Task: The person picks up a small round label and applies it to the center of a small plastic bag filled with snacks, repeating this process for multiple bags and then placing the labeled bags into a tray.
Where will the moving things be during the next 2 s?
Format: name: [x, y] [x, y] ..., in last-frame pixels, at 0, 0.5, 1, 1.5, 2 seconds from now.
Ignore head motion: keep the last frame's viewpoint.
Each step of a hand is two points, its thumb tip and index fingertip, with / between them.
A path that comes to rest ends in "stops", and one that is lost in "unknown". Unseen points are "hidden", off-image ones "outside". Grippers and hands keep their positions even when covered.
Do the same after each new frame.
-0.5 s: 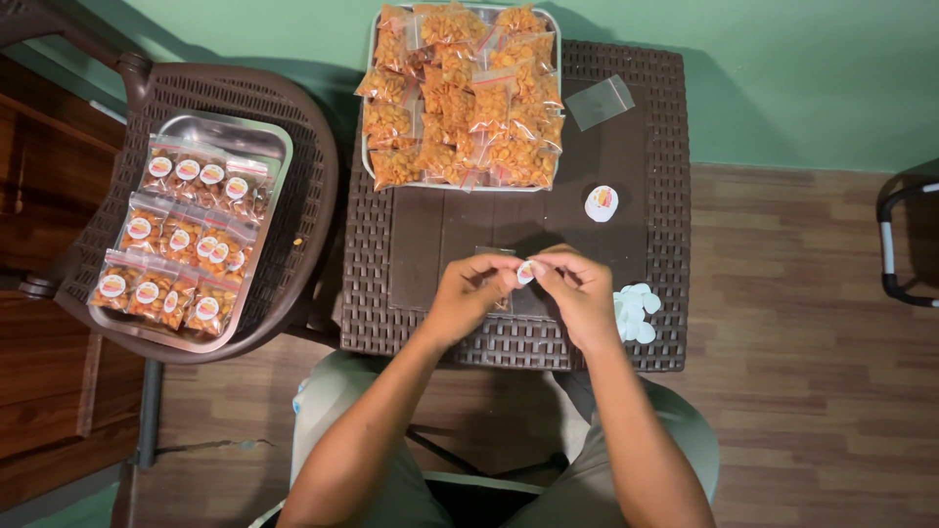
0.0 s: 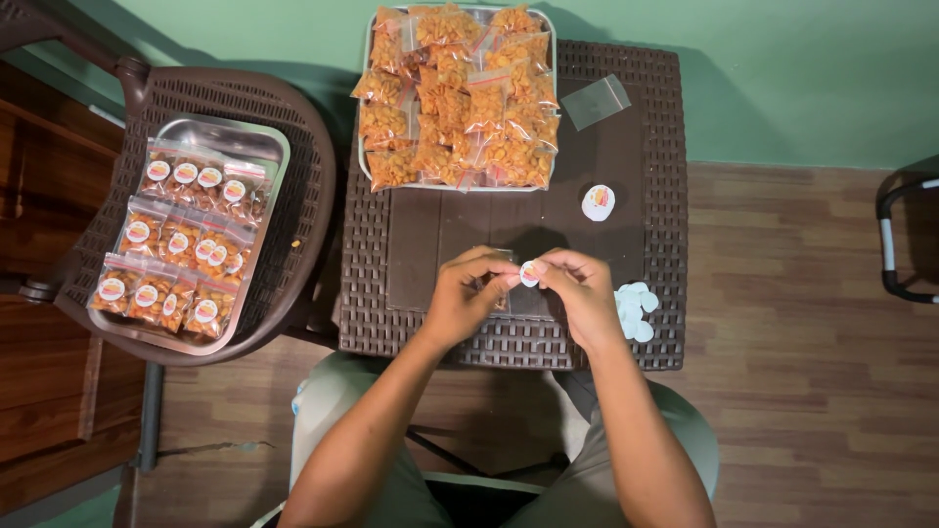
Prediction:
right hand: [532, 265]/[528, 270] [531, 264]/[527, 269] [538, 261]/[535, 262] [544, 261]/[541, 258] [531, 273]/[536, 252]

